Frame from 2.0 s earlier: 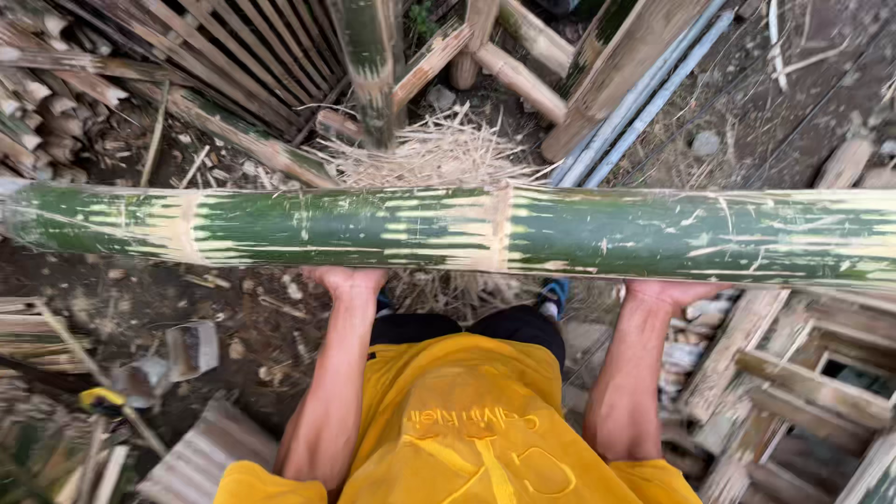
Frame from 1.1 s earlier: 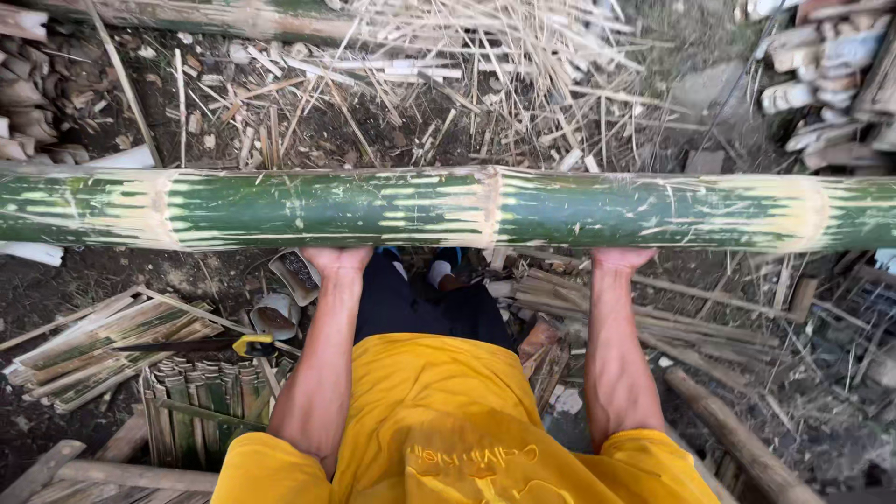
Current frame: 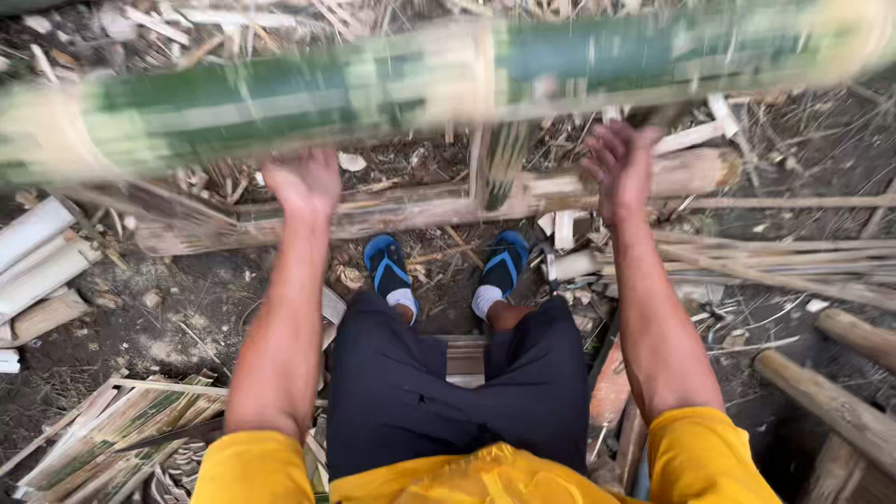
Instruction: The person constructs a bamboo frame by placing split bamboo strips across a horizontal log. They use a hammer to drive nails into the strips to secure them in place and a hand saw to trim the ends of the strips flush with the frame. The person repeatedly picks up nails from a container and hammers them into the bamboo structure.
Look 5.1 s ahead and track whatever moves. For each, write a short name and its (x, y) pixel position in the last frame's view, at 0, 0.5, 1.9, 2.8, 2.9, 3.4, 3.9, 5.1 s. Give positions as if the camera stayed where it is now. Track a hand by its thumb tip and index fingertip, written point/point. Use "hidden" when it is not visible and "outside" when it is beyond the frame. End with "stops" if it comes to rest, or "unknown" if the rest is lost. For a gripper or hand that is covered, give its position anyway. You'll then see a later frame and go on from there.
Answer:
thick green bamboo pole: (448, 81) (284, 17) stops
blue-handled machete: (783, 450) (783, 450) (653, 221) (593, 256) (577, 261) (592, 220) (695, 365) (677, 436)
short bamboo slat: hidden hidden hidden hidden hidden (667, 415) (667, 415) (594, 320)
left hand: (257, 142)/(290, 127) (383, 133)/(369, 109) (297, 283)/(283, 262) (269, 365)/(251, 347) (266, 358)/(245, 340) (408, 284)/(399, 250) (525, 289)/(538, 271) (591, 346)/(603, 330)
right hand: (649, 129)/(614, 121) (546, 233)/(568, 194) (667, 193)/(659, 195) (603, 233)/(616, 227) (590, 236)/(606, 220) (549, 174)/(572, 159) (624, 339)/(647, 336) (604, 332)/(617, 328)

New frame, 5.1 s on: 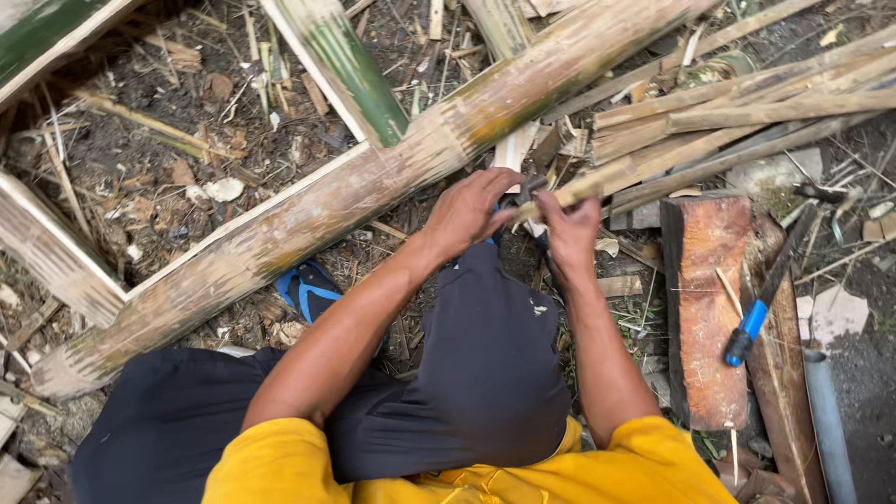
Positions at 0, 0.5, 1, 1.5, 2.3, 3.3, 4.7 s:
claw hammer: (538, 217) (517, 214) (531, 219) (566, 146) (549, 117) (485, 141) (554, 286)
short bamboo slat: (557, 199) (484, 114) (476, 111) (481, 107) (476, 112) (450, 128) (470, 121)
left hand: (516, 207)/(517, 179) (441, 146)/(438, 126) (447, 147)/(439, 122) (442, 146)/(435, 124) (439, 151)/(432, 131) (433, 151)/(421, 132) (566, 130)/(578, 115)
right hand: (543, 191)/(566, 181) (503, 231)/(523, 202) (533, 249)/(540, 229) (557, 184)/(562, 171) (544, 146)/(544, 150) (488, 174)/(498, 172) (621, 203)/(632, 193)

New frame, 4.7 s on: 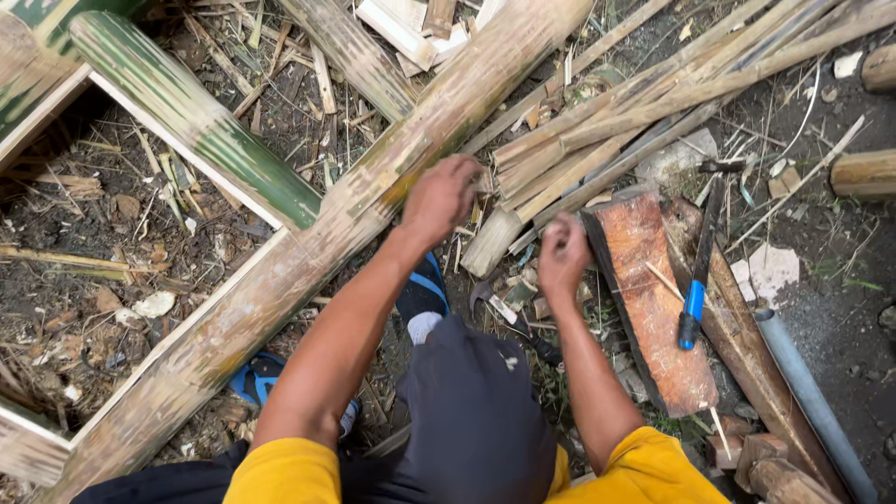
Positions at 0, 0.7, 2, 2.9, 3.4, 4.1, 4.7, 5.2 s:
bundle of long bamboo strips: (672, 105) (688, 106) (679, 92) (352, 183) outside (32, 265) outside outside
left hand: (471, 183)/(478, 168) (479, 157)/(475, 159) (522, 236)/(493, 168) (110, 433)/(68, 373) outside outside outside outside
right hand: (550, 231)/(559, 218) (584, 207)/(623, 184) (547, 199)/(489, 200) (450, 157)/(397, 112) outside (91, 200)/(60, 155) (190, 229)/(187, 201) (120, 296)/(100, 275)

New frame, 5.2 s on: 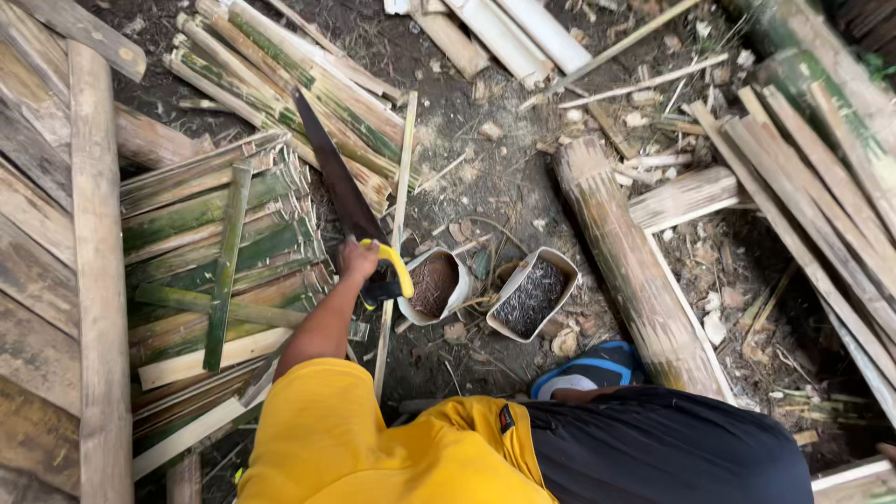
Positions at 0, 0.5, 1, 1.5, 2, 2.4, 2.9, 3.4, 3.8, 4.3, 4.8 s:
yellow-handled hand saw: (353, 210) (348, 229) (483, 112) outside outside outside outside stops
single flat bamboo strip: hidden hidden hidden hidden hidden outside outside (837, 341) (762, 374) (732, 428) (743, 450)
left hand: (380, 234)/(349, 226) (394, 257)/(361, 255) (450, 140)/(459, 122) outside outside outside (878, 395)/outside (836, 349)/outside (810, 448)/(858, 435) (733, 429)/(744, 420) (744, 463)/(767, 459)
right hand: (820, 420)/(841, 407) (833, 430)/(860, 419) (893, 487)/outside outside outside outside outside outside outside outside outside

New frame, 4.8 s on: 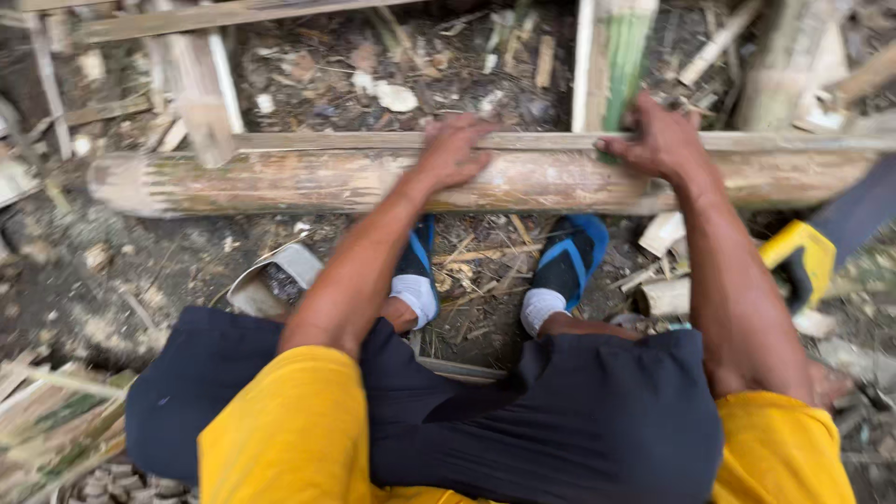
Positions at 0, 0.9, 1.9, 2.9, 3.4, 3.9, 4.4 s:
yellow-handled hand saw: (833, 238) (833, 238) (872, 242) (740, 292) (703, 296) (712, 298) (677, 314)
single flat bamboo strip: (490, 141) (485, 136) (461, 128) (542, 132) (544, 137) (552, 141) (553, 134)
left hand: (493, 155)/(500, 124) (576, 153)/(569, 131) (587, 139)/(570, 123) (731, 189)/(679, 180) (724, 181)/(696, 160) (723, 189)/(702, 159) (718, 187)/(692, 160)
right hand: (600, 146)/(628, 107) (603, 142)/(648, 100) (763, 292)/(795, 290) (667, 366)/(672, 364) (643, 399)/(651, 386) (651, 385)/(661, 378) (628, 404)/(641, 390)

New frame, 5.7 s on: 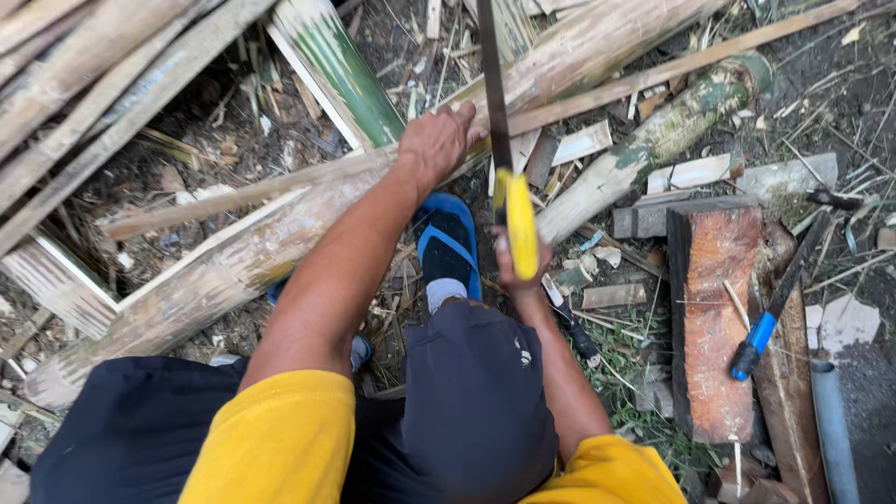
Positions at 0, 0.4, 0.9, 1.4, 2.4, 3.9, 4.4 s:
claw hammer: (564, 311) hidden hidden hidden hidden (239, 144) (276, 151)
yellow-handled hand saw: (504, 154) (688, 204) (672, 106) stops
single flat bamboo strip: (301, 179) (151, 206) (179, 259) (202, 260) (221, 217) (246, 222) (243, 220)
left hand: (481, 132)/(459, 118) (345, 130)/(338, 104) (304, 184)/(285, 149) (131, 430)/(141, 420) (173, 331)/(182, 322) (354, 127)/(352, 123) (317, 155)/(318, 143)
right hand: (506, 238)/(504, 235) (644, 220)/(670, 220) (389, 159)/(385, 132) (321, 190)/(313, 189) (510, 215)/(520, 213) (403, 171)/(410, 162) (421, 183)/(429, 182)

